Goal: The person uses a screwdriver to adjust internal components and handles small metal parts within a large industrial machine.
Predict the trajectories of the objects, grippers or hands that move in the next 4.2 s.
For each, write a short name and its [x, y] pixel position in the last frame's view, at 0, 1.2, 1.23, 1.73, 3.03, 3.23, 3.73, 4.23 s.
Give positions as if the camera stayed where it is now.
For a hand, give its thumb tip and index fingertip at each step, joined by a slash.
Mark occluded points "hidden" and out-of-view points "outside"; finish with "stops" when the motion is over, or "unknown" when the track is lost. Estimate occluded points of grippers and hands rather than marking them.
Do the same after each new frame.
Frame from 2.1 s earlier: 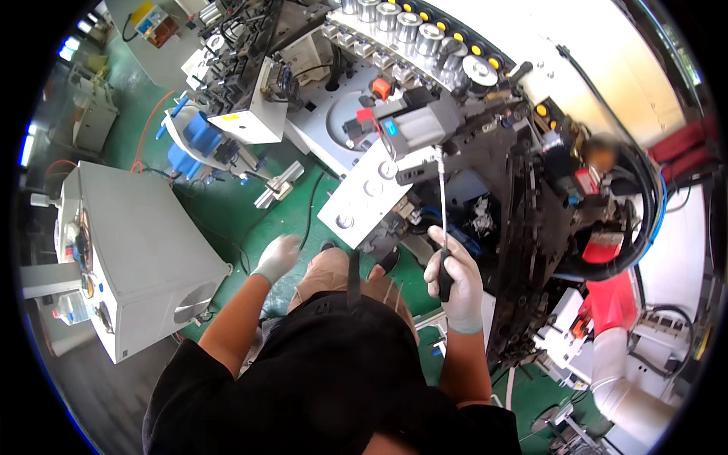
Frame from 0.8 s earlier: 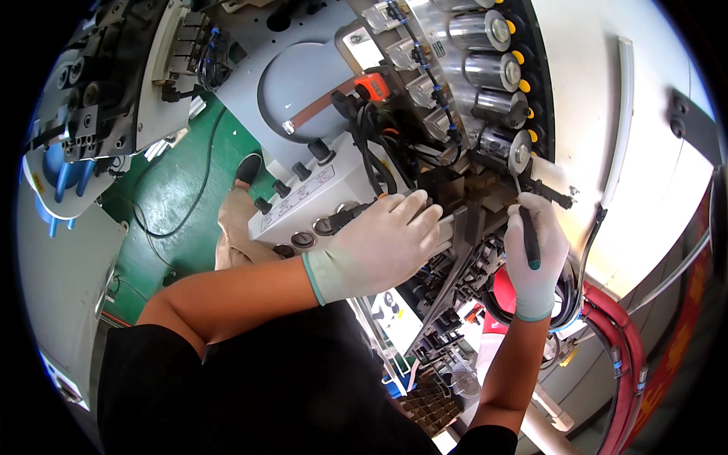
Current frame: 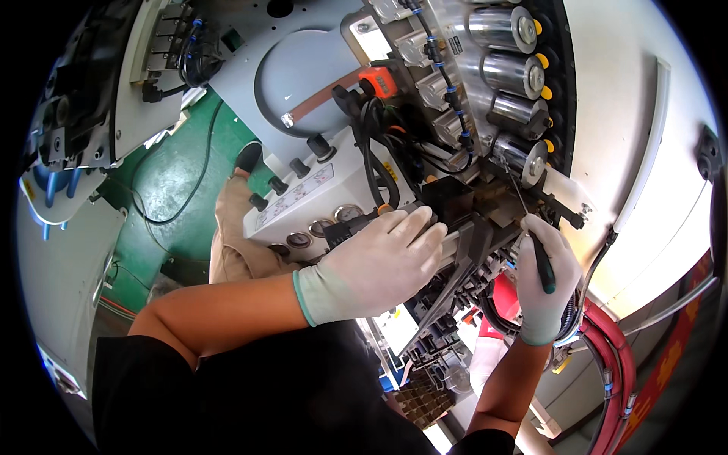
long screwdriver with black and green handle: [537, 247] [564, 246] [560, 244] [537, 232] [569, 311] [545, 276] [527, 251] [511, 350]
left hand: [417, 269]/[428, 241] [417, 271]/[428, 243] [417, 271]/[429, 243] [416, 272]/[426, 243] [404, 254]/[403, 247] [415, 253]/[430, 231] [417, 261]/[430, 231] [407, 264]/[424, 245]
right hand: [526, 241]/[530, 219] [555, 243]/[553, 223] [550, 240]/[549, 220] [531, 229]/[531, 210] [575, 331]/[574, 308] [538, 275]/[538, 251] [521, 239]/[519, 222] [527, 368]/[502, 333]

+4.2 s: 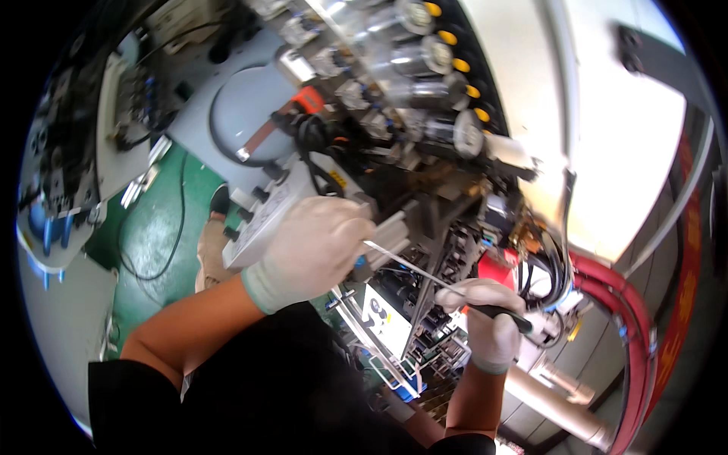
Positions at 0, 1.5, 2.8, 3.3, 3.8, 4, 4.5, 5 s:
long screwdriver with black and green handle: [481, 307] [526, 205] [541, 196] [534, 196] [543, 196] [546, 194] [546, 193] [555, 206]
left hand: [358, 250]/[367, 227] [392, 274]/[401, 243] [395, 283]/[391, 255] [393, 282]/[391, 255] [393, 283]/[398, 254] stops
right hand: [503, 321]/[467, 293] [519, 198]/[521, 196] [531, 185]/[532, 191] [526, 188]/[526, 192] [534, 185]/[535, 189] [535, 184]/[537, 187] [531, 185]/[538, 189] [543, 194]/[545, 196]

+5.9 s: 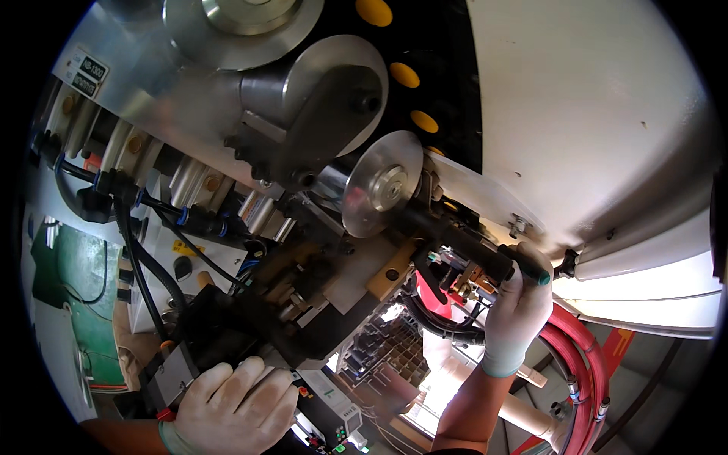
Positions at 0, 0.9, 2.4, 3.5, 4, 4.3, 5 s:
long screwdriver with black and green handle: [518, 259] [513, 244] [527, 359] [286, 285] [272, 269] [276, 267] [273, 339]
left hand: [279, 407]/[287, 387] [280, 404]/[283, 389] [271, 402]/[275, 378] [244, 363]/[259, 349] [242, 362]/[259, 349] [245, 361]/[261, 347] [249, 364]/[267, 351]
right hand: [514, 265]/[523, 247] [508, 251]/[518, 233] [539, 379]/[548, 357] [280, 294]/[289, 280] [268, 278]/[277, 265] [274, 278]/[277, 263] [280, 342]/[266, 328]

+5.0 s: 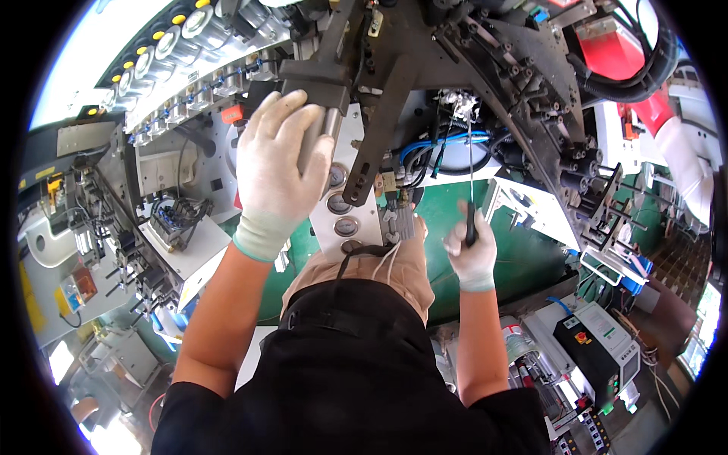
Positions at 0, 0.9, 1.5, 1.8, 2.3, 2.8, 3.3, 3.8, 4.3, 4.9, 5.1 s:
long screwdriver with black and green handle: [471, 213] hidden outside hidden outside outside outside outside outside outside outside
left hand: [315, 140]/[310, 110] [333, 151]/[310, 113] [340, 166]/[323, 130] [339, 169]/[323, 131] [336, 162]/[322, 133] [331, 163]/[318, 133] [323, 158]/[318, 130] [319, 157]/[316, 128] [321, 160]/[317, 128] [320, 156]/[319, 129] [318, 154]/[317, 128]

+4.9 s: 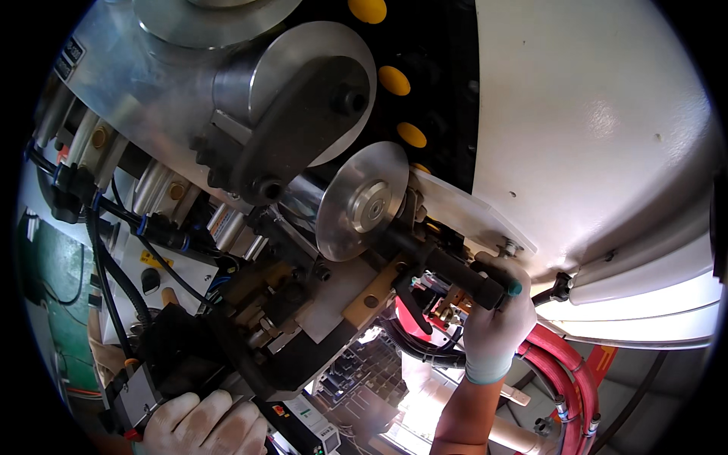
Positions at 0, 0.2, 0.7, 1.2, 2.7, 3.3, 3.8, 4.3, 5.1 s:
long screwdriver with black and green handle: [494, 275] [490, 268] [489, 282] [486, 279] [490, 276] [479, 295] [487, 288] [486, 283] [494, 286]
right hand: [492, 274]/[492, 261] [483, 270]/[488, 259] [464, 268]/[474, 262] [466, 275]/[469, 259] [476, 271]/[479, 260] [470, 279]/[465, 271] [482, 260]/[457, 266] [476, 251]/[453, 263] [478, 257]/[459, 266]

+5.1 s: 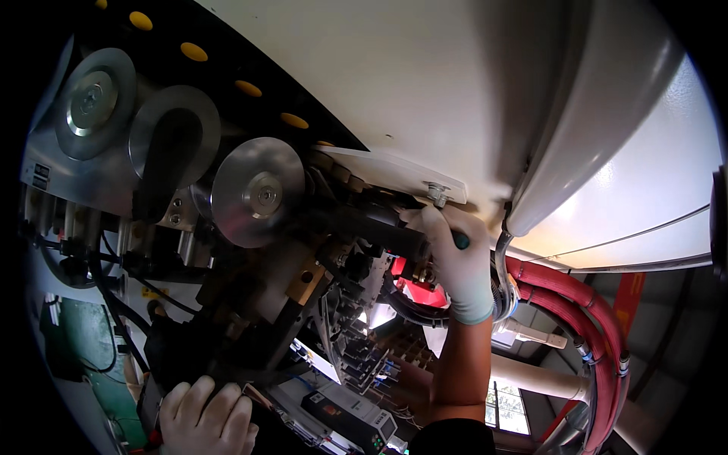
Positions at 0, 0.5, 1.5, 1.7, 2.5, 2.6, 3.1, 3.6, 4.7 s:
long screwdriver with black and green handle: [454, 235] [438, 231] [450, 223] [453, 222] [447, 220] [451, 221] [473, 240] [464, 232] [459, 243]
right hand: [425, 211]/[413, 225] [421, 224]/[424, 213] [428, 216]/[436, 211] [429, 216]/[439, 210] [426, 214]/[432, 208] [429, 216]/[436, 210] [455, 230]/[458, 217] [442, 228]/[439, 217] [429, 221]/[435, 215]

